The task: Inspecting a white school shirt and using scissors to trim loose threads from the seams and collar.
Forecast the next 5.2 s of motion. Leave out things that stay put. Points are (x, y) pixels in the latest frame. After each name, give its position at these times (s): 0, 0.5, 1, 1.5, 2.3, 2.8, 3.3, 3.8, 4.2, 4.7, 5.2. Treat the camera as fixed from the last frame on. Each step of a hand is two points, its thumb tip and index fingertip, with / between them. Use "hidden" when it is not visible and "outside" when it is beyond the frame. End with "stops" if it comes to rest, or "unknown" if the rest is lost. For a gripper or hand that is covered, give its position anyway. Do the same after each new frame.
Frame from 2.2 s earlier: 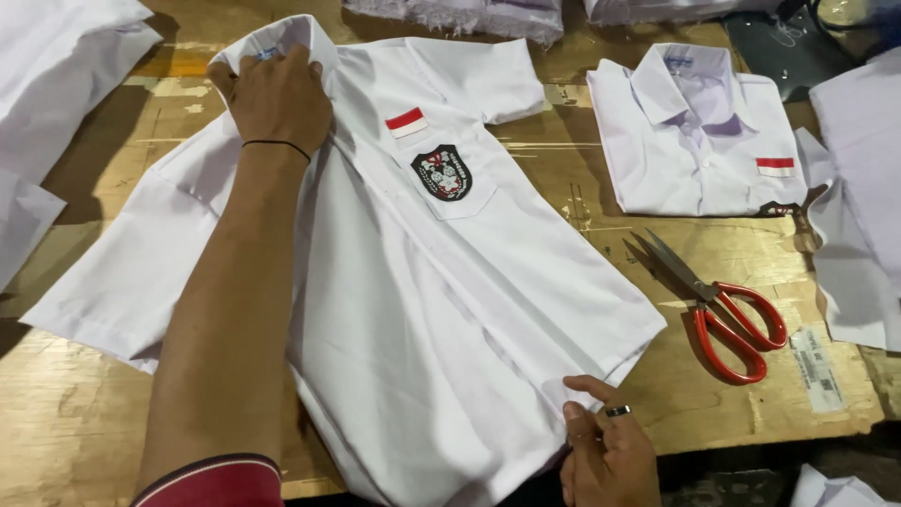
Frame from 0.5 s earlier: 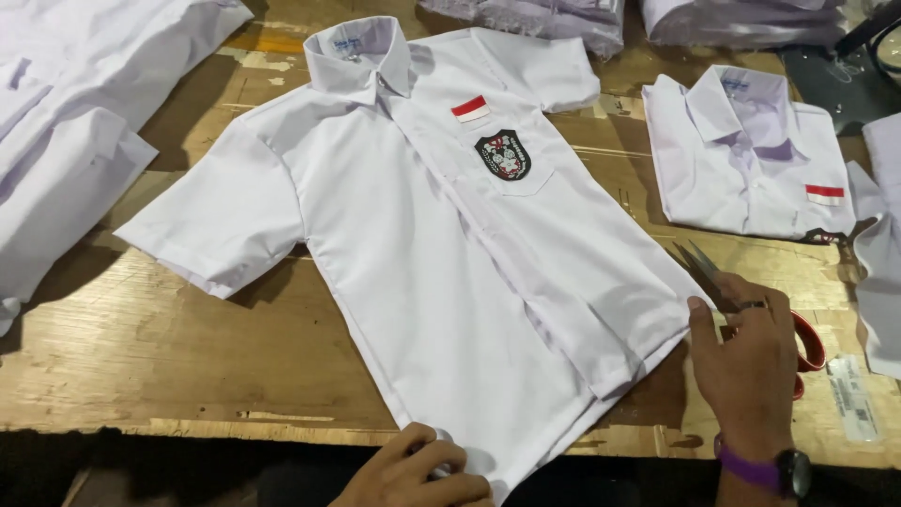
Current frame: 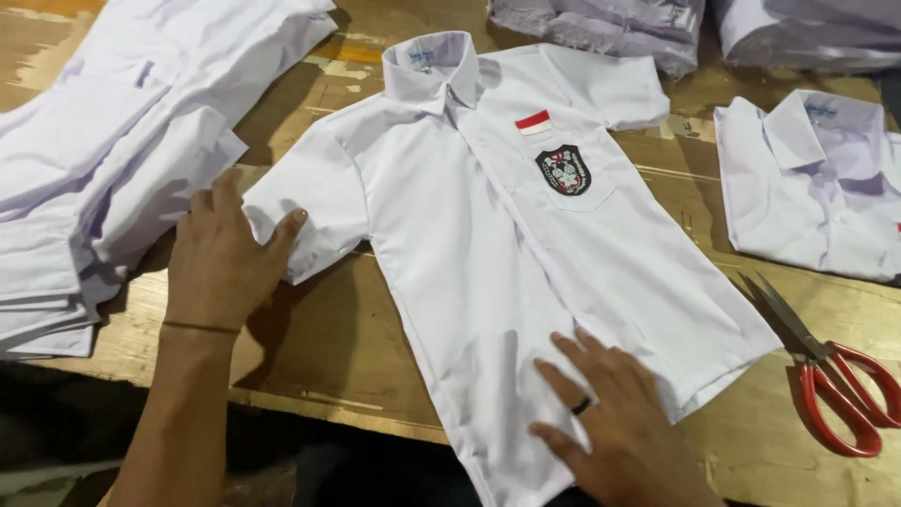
left hand: (300, 223)/(245, 178) (318, 270)/(260, 201) (303, 269)/(282, 217) (319, 277)/(314, 279) (305, 112)/(302, 124) (345, 114)/(327, 123) (357, 109)/(351, 113) (339, 93)/(341, 105) (354, 83)/(333, 99) (360, 101)/(365, 107) (387, 102)/(346, 91)
right hand: (540, 427)/(542, 363) (487, 475)/(500, 376) (483, 470)/(497, 378) (483, 471)/(497, 378) (504, 456)/(507, 379) (531, 427)/(537, 353) (509, 257)/(510, 221) (401, 61)/(412, 70) (398, 48)/(416, 54) (387, 77)/(424, 89) (398, 56)/(437, 87)

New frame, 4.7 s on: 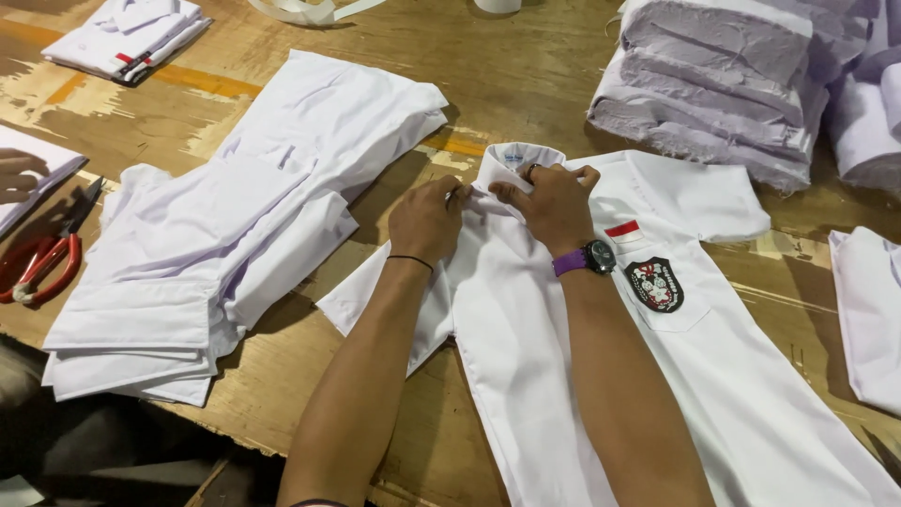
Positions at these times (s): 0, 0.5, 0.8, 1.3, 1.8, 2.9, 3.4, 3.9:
left hand: (460, 196)/(463, 200) (491, 208)/(453, 191) (498, 199)/(462, 187) (479, 173)/(474, 182) (467, 170)/(467, 181) (463, 174)/(452, 167) (557, 199)/(525, 191) (556, 181)/(535, 192)
right hand: (490, 179)/(518, 187) (502, 162)/(532, 187) (504, 160)/(534, 184) (504, 158)/(534, 179) (509, 149)/(522, 170) (535, 145)/(531, 144) (696, 501)/(695, 487) unknown

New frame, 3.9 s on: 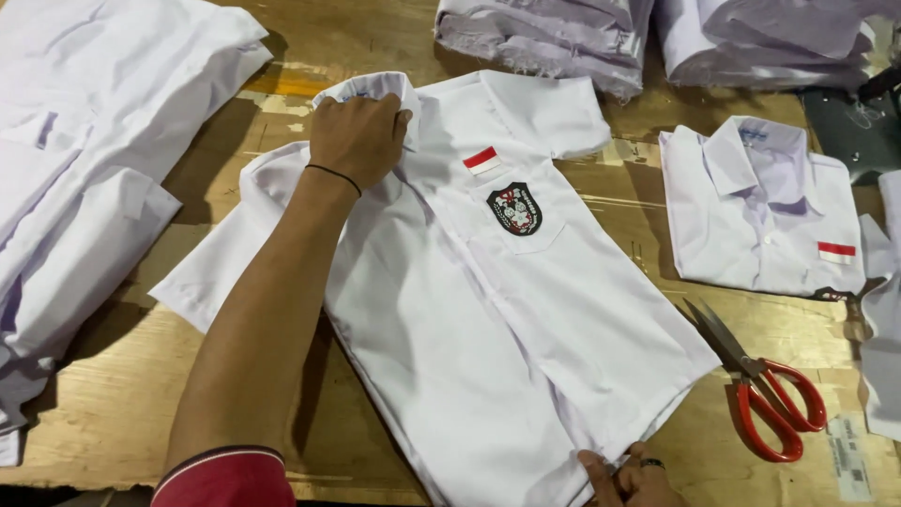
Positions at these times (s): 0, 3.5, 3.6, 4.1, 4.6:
left hand: (403, 111)/(384, 126) (386, 115)/(388, 130) (390, 111)/(383, 128) (479, 423)/(483, 355) outside/(602, 463)

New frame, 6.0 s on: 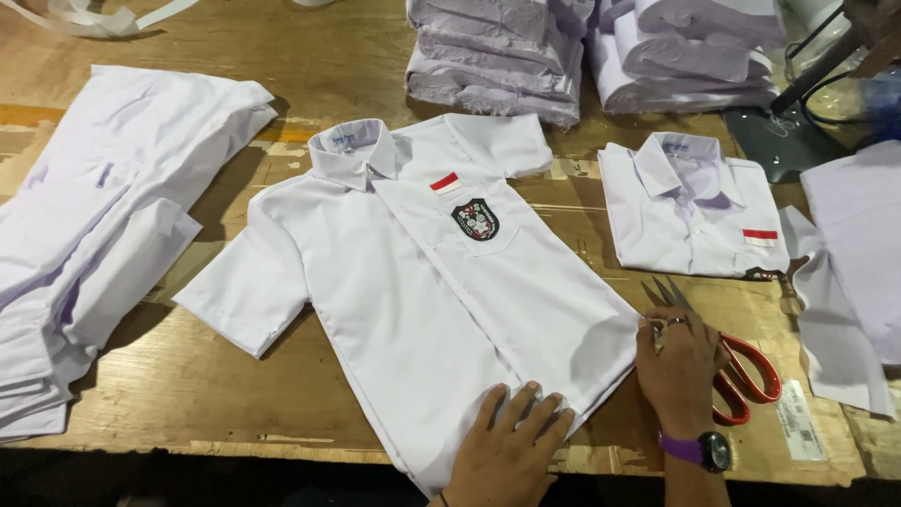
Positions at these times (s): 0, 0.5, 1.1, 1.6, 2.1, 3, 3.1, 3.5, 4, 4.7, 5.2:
white short-sleeved school shirt: (434, 282) (433, 283) (425, 277) stops
left hand: (551, 450)/(567, 414) (562, 461)/(571, 416) (260, 189)/(256, 199) (262, 199)/(259, 203) (267, 201)/(266, 198) (244, 199)/(239, 216) (245, 203)/(239, 214) (246, 205)/(243, 213) (247, 204)/(243, 212) (243, 213)/(241, 218) (248, 214)/(244, 218)
right hand: (646, 325)/(644, 328) (619, 352)/(623, 324) (491, 324)/(492, 279) (439, 342)/(439, 286) (484, 290)/(477, 285) (485, 289)/(477, 289) stops

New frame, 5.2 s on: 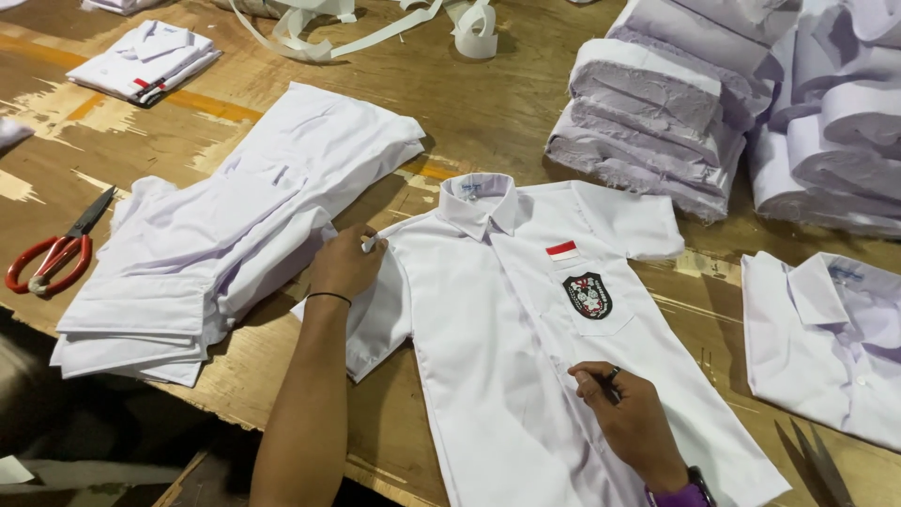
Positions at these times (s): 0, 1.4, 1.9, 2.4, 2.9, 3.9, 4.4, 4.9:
left hand: (381, 241)/(375, 242) (351, 238)/(376, 202) (359, 258)/(382, 239) (350, 260)/(337, 248) (381, 228)/(408, 194) (393, 219)/(409, 217) (397, 224)/(410, 214) (402, 228)/(415, 219)
right hand: (584, 377)/(571, 376) (646, 369)/(645, 374) (659, 355)/(685, 353) (648, 357)/(661, 355) (647, 350)/(683, 386) (646, 376)/(616, 355) (663, 365)/(637, 394) (678, 351)/(634, 376)

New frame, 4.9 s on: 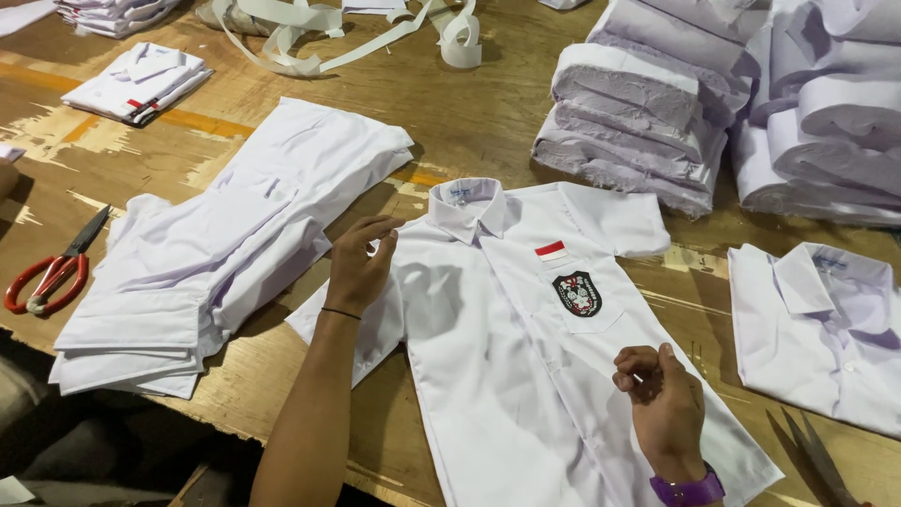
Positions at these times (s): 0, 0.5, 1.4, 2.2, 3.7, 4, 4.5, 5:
left hand: (392, 234)/(405, 225) (391, 241)/(406, 224) (394, 245)/(409, 229) (396, 251)/(411, 233) (398, 255)/(407, 242) (403, 256)/(411, 245) (404, 258)/(413, 247) (425, 267)/(421, 243)
right hand: (667, 344)/(626, 371) (662, 344)/(628, 384) (663, 346)/(629, 388) (662, 346)/(628, 388) (659, 349)/(624, 391) (658, 348)/(624, 392) (657, 348)/(622, 390) (602, 360)/(586, 357)

